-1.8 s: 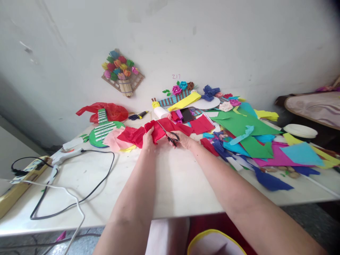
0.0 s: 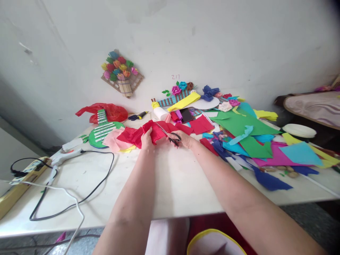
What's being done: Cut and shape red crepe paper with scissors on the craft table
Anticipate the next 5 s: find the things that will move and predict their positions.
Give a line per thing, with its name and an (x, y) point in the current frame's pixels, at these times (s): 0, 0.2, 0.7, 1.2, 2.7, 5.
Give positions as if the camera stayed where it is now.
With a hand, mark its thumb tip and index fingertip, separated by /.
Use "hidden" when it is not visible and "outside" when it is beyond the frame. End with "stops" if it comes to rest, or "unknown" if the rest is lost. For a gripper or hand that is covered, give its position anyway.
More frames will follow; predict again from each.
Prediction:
black-handled scissors: (170, 135) (173, 136) (181, 128) (173, 130) (173, 129) (176, 125)
red crepe paper sheet: (157, 131) (156, 130) (161, 131) (161, 131) (162, 132) (162, 138)
left hand: (152, 128)/(151, 127) (151, 128)/(149, 128) (153, 128)/(152, 128) (157, 127)/(157, 127) (159, 127)/(158, 127) (162, 130)/(162, 129)
right hand: (168, 134)/(169, 140) (173, 136)/(172, 142) (175, 129)/(177, 130) (165, 132)/(170, 129) (167, 133)/(170, 128) (170, 130)/(173, 124)

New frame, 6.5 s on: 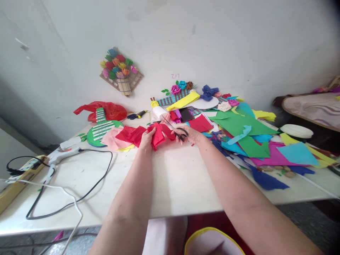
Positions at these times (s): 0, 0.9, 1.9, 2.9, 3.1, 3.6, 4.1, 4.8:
right hand: (174, 130)/(172, 134) (180, 136)/(177, 142) (177, 137)/(176, 143) (173, 134)/(172, 140) (175, 135)/(174, 141) (174, 136)/(174, 142) (172, 136)/(173, 143) (171, 134)/(171, 142)

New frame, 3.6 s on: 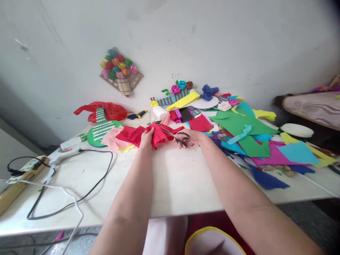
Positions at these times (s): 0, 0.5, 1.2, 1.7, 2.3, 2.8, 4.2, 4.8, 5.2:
black-handled scissors: (176, 136) (175, 137) (174, 137) (170, 136) (168, 135) stops
right hand: (174, 136)/(174, 142) (173, 135)/(173, 143) (172, 134)/(171, 142) (167, 134)/(171, 142) (164, 133)/(170, 141) (163, 134)/(170, 140) stops

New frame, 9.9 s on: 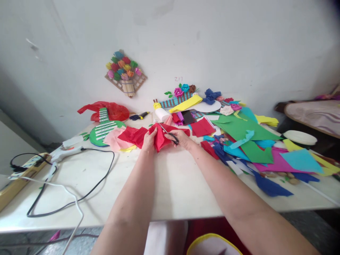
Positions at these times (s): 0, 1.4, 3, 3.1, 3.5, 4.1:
black-handled scissors: (170, 135) (170, 134) hidden (184, 127) (184, 135) (189, 136)

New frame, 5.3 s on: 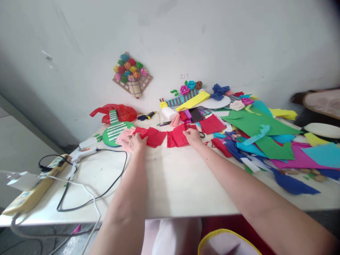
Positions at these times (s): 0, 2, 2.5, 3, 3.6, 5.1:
left hand: (147, 137)/(143, 136) (134, 136)/(136, 132) (135, 137)/(138, 132) (139, 132)/(139, 128) (175, 138)/(172, 130) (177, 139)/(177, 135)

